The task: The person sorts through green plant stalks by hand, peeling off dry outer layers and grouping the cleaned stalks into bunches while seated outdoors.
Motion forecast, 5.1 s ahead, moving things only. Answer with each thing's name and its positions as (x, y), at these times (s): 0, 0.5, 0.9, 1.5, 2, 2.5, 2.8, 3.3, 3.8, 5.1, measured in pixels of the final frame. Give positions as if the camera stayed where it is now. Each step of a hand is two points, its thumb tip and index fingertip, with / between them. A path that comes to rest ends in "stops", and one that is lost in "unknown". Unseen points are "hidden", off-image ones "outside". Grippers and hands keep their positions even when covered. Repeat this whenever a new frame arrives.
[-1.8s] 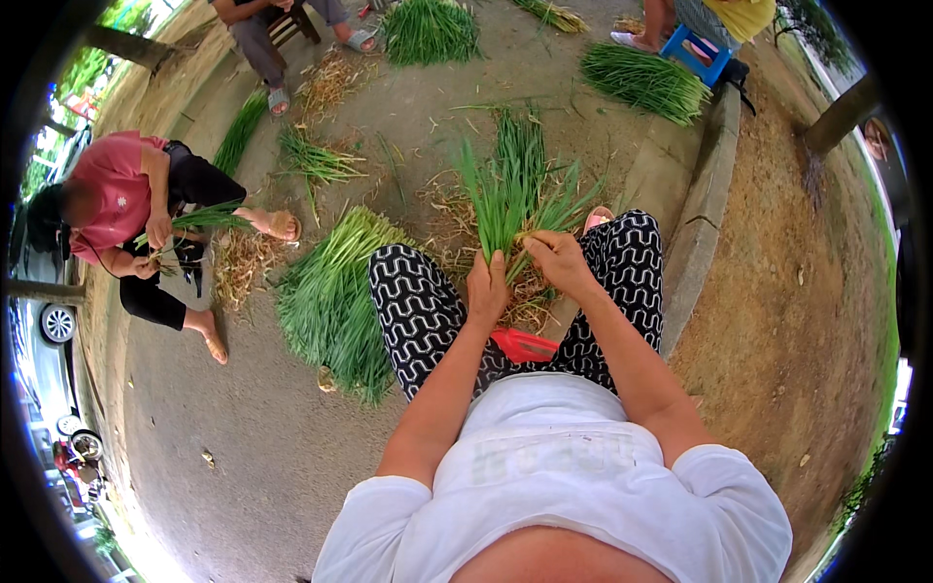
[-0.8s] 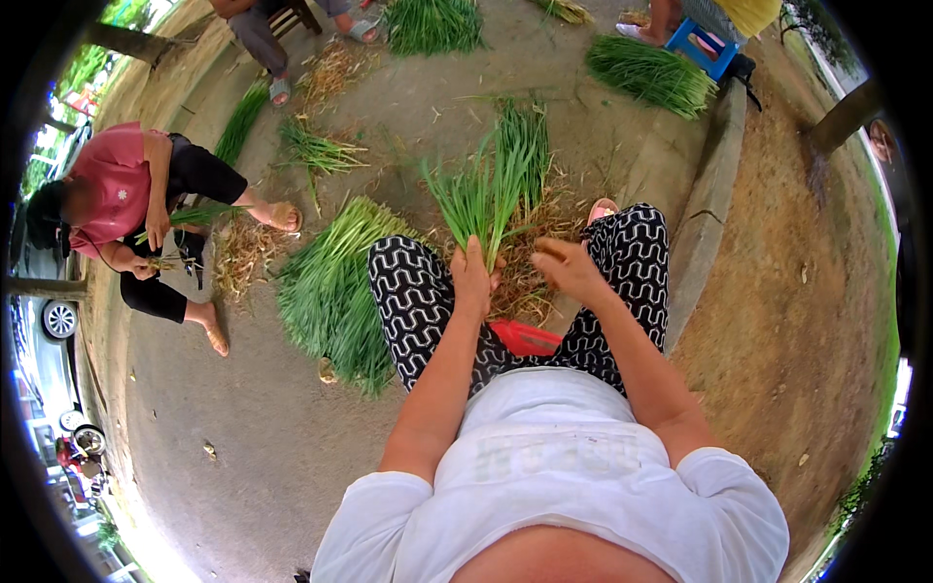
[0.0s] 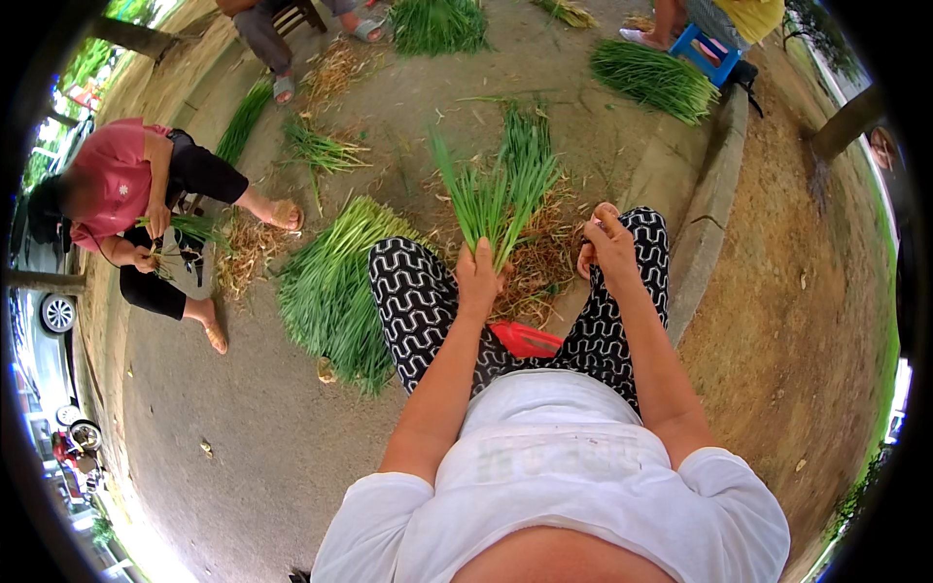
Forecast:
bunch of green stalks: (490, 213) (533, 227) (578, 233) (595, 233) (604, 223) (599, 226) (596, 228) (597, 224) (598, 223) (579, 219)
left hand: (482, 240)/(496, 242) (518, 263)/(518, 258) (548, 281)/(552, 281) (548, 289)/(547, 297) (452, 247)/(467, 252) (526, 272)/(499, 222) (550, 283)/(551, 292) (473, 239)/(468, 225) (551, 248)/(546, 244) (521, 253)/(536, 247)
right hand: (583, 224)/(577, 220) (517, 277)/(513, 276) (539, 266)/(522, 267) (576, 225)/(561, 227) (584, 216)/(573, 220) (580, 219)/(568, 221) (579, 219)/(567, 222) (575, 219)/(566, 222) (565, 227)/(559, 227) (540, 241)/(537, 244)

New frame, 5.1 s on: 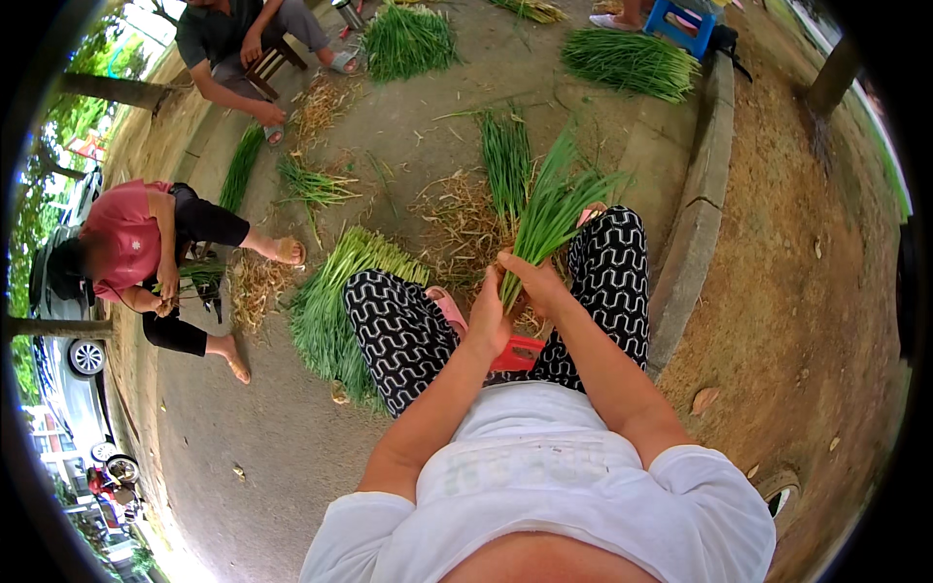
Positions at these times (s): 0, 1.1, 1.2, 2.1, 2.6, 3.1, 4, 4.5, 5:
bunch of green stalks: (544, 226) (455, 237) (452, 238) (449, 234) (428, 243) (431, 238) (431, 248) (465, 245) (455, 249)
left hand: (488, 268)/(506, 259) (492, 253)/(500, 244) (481, 250)/(490, 241) (487, 251)/(496, 243) (461, 250)/(467, 244) (479, 246)/(482, 240) (462, 254)/(471, 245) (487, 263)/(501, 247) (482, 267)/(490, 248)
right hand: (505, 254)/(505, 256) (500, 288)/(502, 262) (495, 292)/(497, 269) (508, 262)/(498, 262) (539, 236)/(539, 227) (500, 269)/(498, 257) (520, 250)/(516, 253) (501, 279)/(489, 292) (498, 287)/(495, 298)

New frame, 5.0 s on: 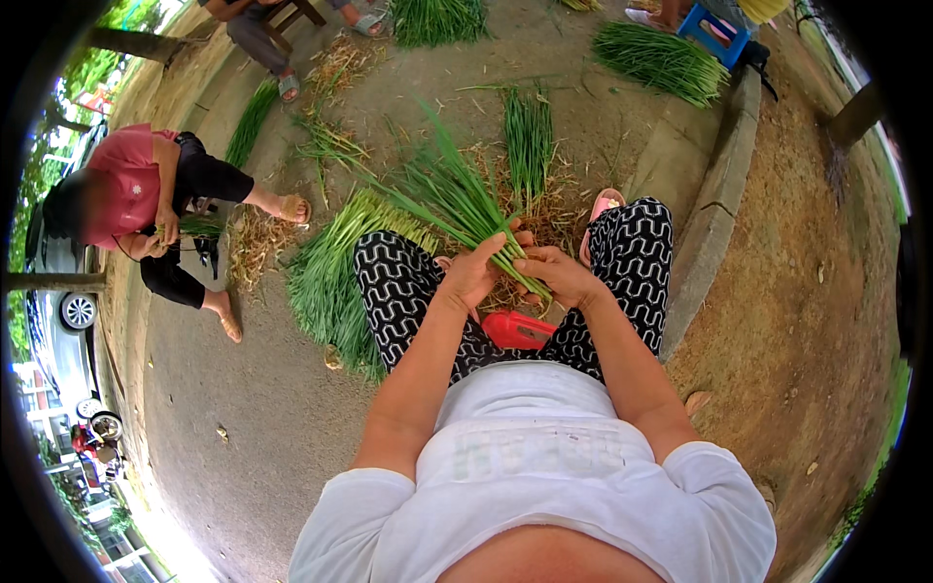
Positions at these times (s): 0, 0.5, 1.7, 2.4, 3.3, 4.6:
bunch of green stalks: (478, 219) (455, 224) (459, 218) (462, 219) (425, 221) (486, 213)
left hand: (505, 240)/(514, 221) (493, 229)/(496, 222) (492, 242)/(488, 238) (500, 238)/(505, 244) (457, 220)/(459, 216) (516, 227)/(519, 222)
right hand: (519, 262)/(514, 273) (517, 256)/(514, 239) (520, 285)/(508, 260) (521, 274)/(514, 264) (553, 232)/(555, 232) (530, 239)/(532, 238)

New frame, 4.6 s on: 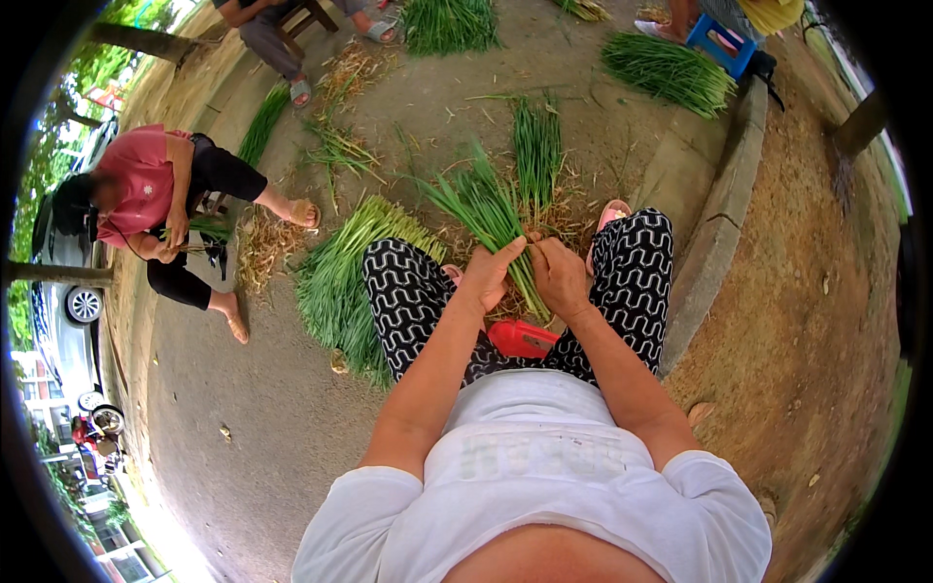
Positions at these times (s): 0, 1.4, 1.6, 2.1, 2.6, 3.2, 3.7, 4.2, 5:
bunch of green stalks: (493, 224) (510, 231) (502, 233) (468, 226) (497, 228) (516, 231) (475, 210) (514, 216) (531, 213)
left hand: (522, 239)/(525, 233) (531, 266)/(532, 249) (522, 269)/(523, 252) (499, 243)/(498, 226) (510, 233)/(525, 232) (540, 277)/(551, 262) (502, 244)/(509, 237) (523, 265)/(532, 264) (532, 249)/(536, 253)
right hand: (535, 250)/(537, 249) (547, 248)/(543, 233) (580, 223)/(577, 215) (527, 259)/(529, 264) (509, 293)/(510, 300) (512, 297)/(506, 291) (523, 263)/(522, 272) (525, 236)/(535, 197) (553, 229)/(559, 229)

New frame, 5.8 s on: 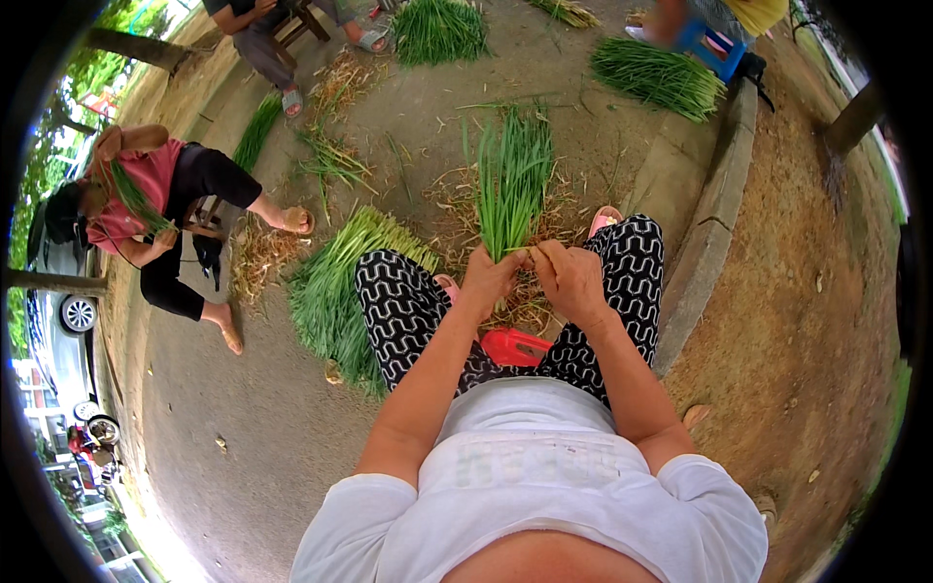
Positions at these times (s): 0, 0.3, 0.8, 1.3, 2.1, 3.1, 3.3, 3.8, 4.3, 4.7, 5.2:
bunch of green stalks: (506, 216) (506, 219) (502, 211) (503, 220) (484, 208) (496, 215) (502, 215) (493, 210) (497, 205) (515, 210) (495, 213)
left hand: (523, 254)/(521, 249) (512, 250)/(525, 259) (510, 247)/(519, 262) (513, 240)/(519, 243) (493, 247)/(498, 251) (510, 253)/(508, 253) (516, 256)/(513, 255) (510, 249)/(509, 251) (516, 254)/(514, 252) (525, 261)/(521, 256) (512, 250)/(512, 247)
right hand: (539, 251)/(547, 255) (546, 242)/(545, 242) (516, 259)/(509, 272) (529, 273)/(521, 286) (539, 255)/(543, 228) (517, 251)/(522, 218) (521, 246)/(522, 225) (560, 214)/(573, 180) (541, 226)/(557, 177) (549, 213)/(563, 179) (612, 190)/(630, 169)

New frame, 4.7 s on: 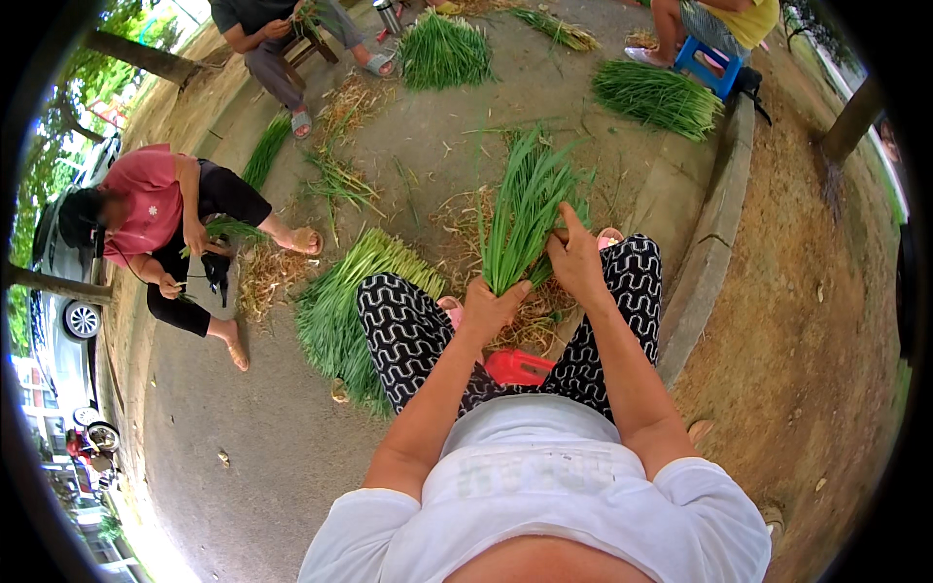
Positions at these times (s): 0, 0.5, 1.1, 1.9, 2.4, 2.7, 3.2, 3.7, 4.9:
bunch of green stalks: (518, 236) (499, 239) (518, 232) (521, 242) (524, 249) (521, 249) (495, 239) (477, 238) (510, 247)
left hand: (527, 285)/(524, 280) (515, 275)/(515, 271) (518, 277)/(519, 281) (522, 286)/(522, 281) (522, 294)/(524, 287) (522, 292)/(520, 284) (504, 277)/(504, 275) (491, 270)/(496, 268) (513, 287)/(505, 285)
right hand: (551, 238)/(563, 205) (610, 214)/(627, 193) (554, 230)/(577, 213) (579, 213)/(587, 192) (569, 229)/(570, 206) (571, 231)/(572, 205) (644, 194)/(655, 176) (643, 197)/(645, 186) (561, 225)/(577, 192)

